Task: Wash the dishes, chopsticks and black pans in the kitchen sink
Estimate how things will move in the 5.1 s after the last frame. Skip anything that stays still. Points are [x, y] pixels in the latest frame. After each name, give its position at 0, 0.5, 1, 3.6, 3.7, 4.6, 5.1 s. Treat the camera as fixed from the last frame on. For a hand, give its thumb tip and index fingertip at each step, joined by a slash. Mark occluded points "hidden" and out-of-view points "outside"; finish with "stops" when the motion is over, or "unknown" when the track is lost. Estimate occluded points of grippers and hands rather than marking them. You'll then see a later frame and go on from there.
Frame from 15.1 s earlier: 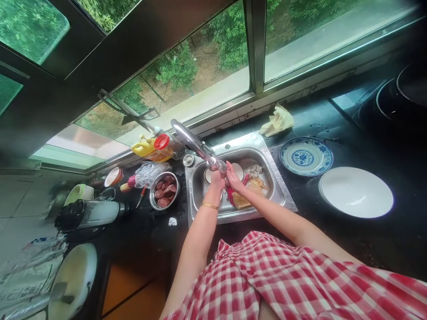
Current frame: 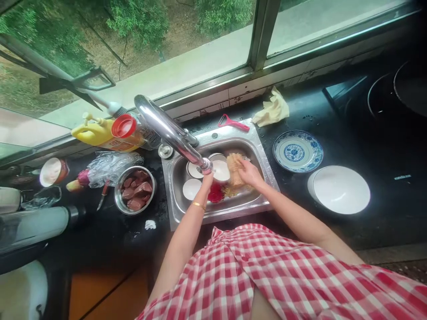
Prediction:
tan dishcloth: [235, 167] [225, 188] hidden hidden [228, 154] [226, 165] [223, 166]
right hand: [238, 171]/[234, 161] [211, 173]/[208, 179] unknown

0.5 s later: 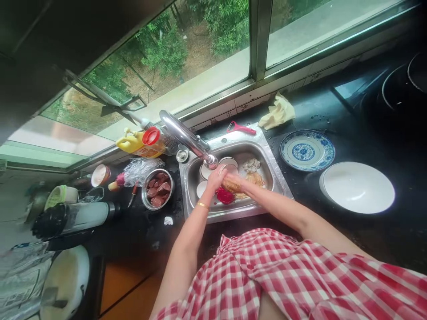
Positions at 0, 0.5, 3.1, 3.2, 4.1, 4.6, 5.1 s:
tan dishcloth: [232, 184] hidden hidden [233, 153] [233, 163] [228, 162] hidden

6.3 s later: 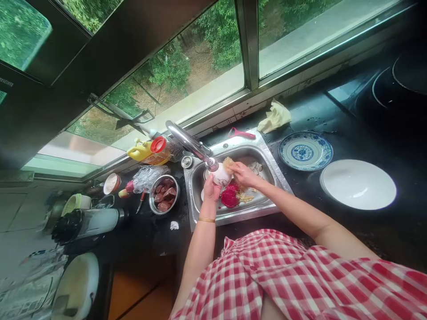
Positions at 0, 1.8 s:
small white bowl: [222, 175] [231, 171]
left hand: [213, 170]/[216, 167] [227, 175]/[227, 169]

